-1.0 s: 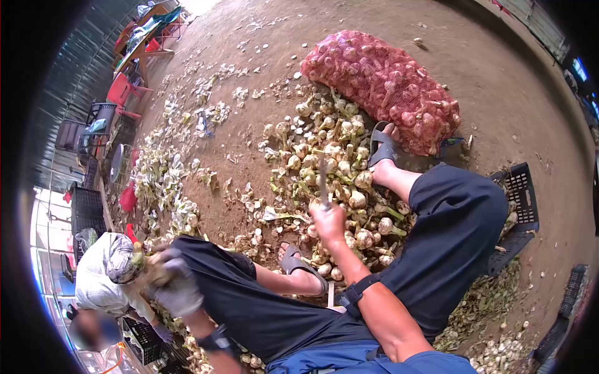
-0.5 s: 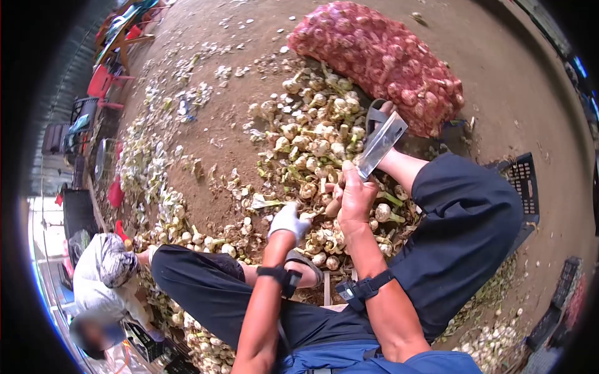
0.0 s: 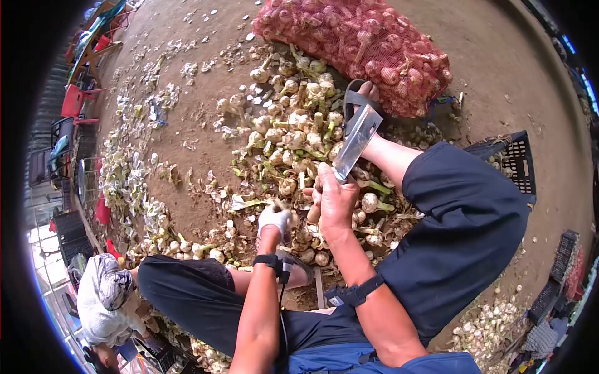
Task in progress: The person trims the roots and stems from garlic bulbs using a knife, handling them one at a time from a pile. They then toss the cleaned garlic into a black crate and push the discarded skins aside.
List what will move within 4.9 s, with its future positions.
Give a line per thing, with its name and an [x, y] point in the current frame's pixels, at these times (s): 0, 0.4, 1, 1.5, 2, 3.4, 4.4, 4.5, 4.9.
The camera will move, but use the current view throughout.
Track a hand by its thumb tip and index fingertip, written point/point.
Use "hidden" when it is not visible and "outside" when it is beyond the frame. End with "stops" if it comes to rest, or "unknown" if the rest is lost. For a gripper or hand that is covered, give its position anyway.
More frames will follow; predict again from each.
cleaver knife with wooden handle: [354, 147] [317, 165] [352, 285] [236, 303] [260, 254] [305, 243] [339, 89] [344, 99] [295, 176]
white garlic bulb: [288, 216] [277, 204] [285, 304] [214, 301] [255, 225] [242, 241] hidden hidden hidden
large garlic bulb with roots: hidden hidden hidden hidden hidden hidden [305, 133] [287, 139] [251, 220]
left hand: [288, 211]/[285, 209] [250, 202]/[259, 198] [301, 315]/[255, 283] [257, 327]/[225, 275] [282, 256]/[253, 204] [258, 240]/[246, 221] [153, 305]/[142, 300] [142, 284]/[127, 271] [256, 272]/[235, 199]
right hand: [324, 165]/[319, 176] [292, 191]/[290, 203] [290, 309]/[294, 293] [273, 321]/[289, 320] [280, 260]/[293, 248] [290, 247]/[302, 248] [319, 113]/[322, 118] [314, 118]/[315, 116] [272, 190]/[254, 189]

